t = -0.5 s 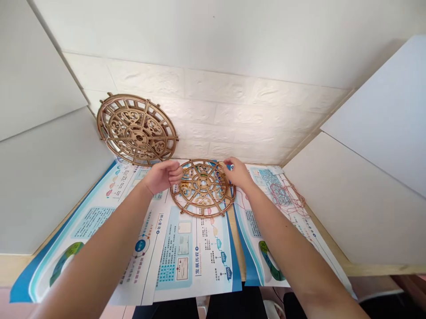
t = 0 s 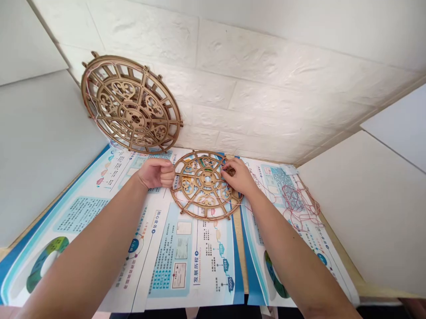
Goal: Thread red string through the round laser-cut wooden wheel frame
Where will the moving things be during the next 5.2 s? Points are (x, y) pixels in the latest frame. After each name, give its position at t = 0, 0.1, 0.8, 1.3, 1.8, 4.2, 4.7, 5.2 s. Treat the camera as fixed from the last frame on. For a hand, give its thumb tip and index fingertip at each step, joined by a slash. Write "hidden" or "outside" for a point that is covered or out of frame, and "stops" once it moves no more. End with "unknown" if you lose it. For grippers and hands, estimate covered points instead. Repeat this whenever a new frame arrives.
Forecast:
thin red string: (297, 202) (297, 202) (297, 201) (301, 201) (299, 200) (304, 202) stops
left hand: (174, 158)/(158, 166) (175, 162)/(159, 169) (176, 177)/(161, 175) (179, 174)/(163, 174) (177, 171)/(162, 174) unknown
right hand: (222, 171)/(223, 170) (223, 171)/(224, 171) (225, 171)/(227, 173) (257, 159)/(262, 172) (255, 164)/(262, 172) (252, 163)/(261, 171) (254, 163)/(262, 172) (250, 162)/(260, 172)

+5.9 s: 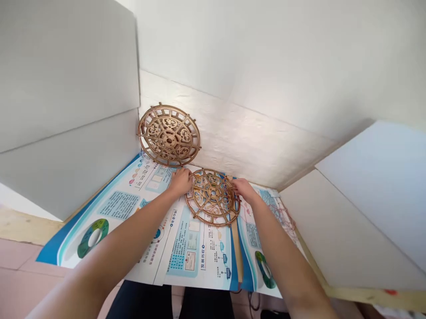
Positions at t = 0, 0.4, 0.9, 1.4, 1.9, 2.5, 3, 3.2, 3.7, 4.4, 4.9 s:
small round laser-cut wooden wheel: (212, 195) (216, 191) (220, 193) (219, 194) (218, 193) (220, 193) (219, 193) (217, 190) (212, 186) stops
thin red string: (283, 219) (274, 214) (273, 213) (271, 213) (270, 212) (274, 212) (273, 211) (272, 212) (269, 213) (270, 211) (270, 210)
left hand: (191, 175)/(192, 175) (195, 172)/(195, 170) (198, 185)/(202, 178) (199, 186)/(204, 177) (201, 186)/(204, 177) (203, 186)/(204, 178) (202, 187)/(201, 178) (201, 184)/(199, 175) (201, 179)/(197, 172) stops
right hand: (227, 179)/(238, 184) (188, 200)/(193, 195) (189, 202)/(193, 198) (204, 190)/(203, 194) (204, 190)/(205, 197) (203, 190)/(204, 197) (200, 193)/(202, 199) (201, 197)/(201, 198) (205, 198)/(206, 195) (204, 201)/(200, 191) (206, 200)/(200, 192)

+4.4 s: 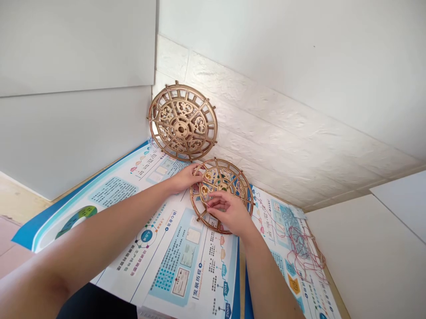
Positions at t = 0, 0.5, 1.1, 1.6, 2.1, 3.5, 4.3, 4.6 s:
right hand: (208, 210)/(206, 197) (211, 209)/(206, 198) (212, 211)/(210, 200) (211, 211)/(208, 194) (225, 198)/(226, 197) (239, 227)/(236, 230) (239, 224)/(236, 227) (236, 222)/(235, 225)

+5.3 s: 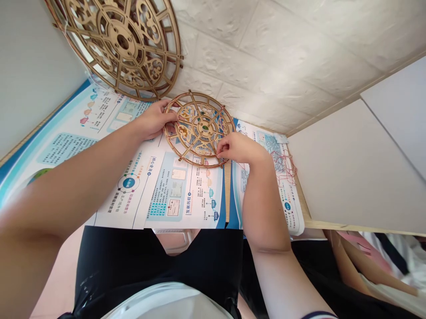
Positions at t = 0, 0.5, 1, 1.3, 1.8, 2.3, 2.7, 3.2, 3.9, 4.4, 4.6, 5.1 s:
thin red string: (283, 162) (282, 163) (285, 166) (283, 164) (279, 161) (279, 163) (280, 161) (281, 162) (281, 162) (282, 160) (285, 161) (285, 148)
right hand: (221, 156)/(220, 158) (219, 154)/(219, 149) (218, 142)/(222, 144) (224, 155)/(227, 152) (221, 155)/(217, 157) (224, 153)/(221, 153) (222, 154)/(220, 153) (225, 155)/(218, 157) (223, 155)/(219, 155) (222, 154)/(220, 155) (233, 146)/(229, 148) (242, 163)/(242, 163)

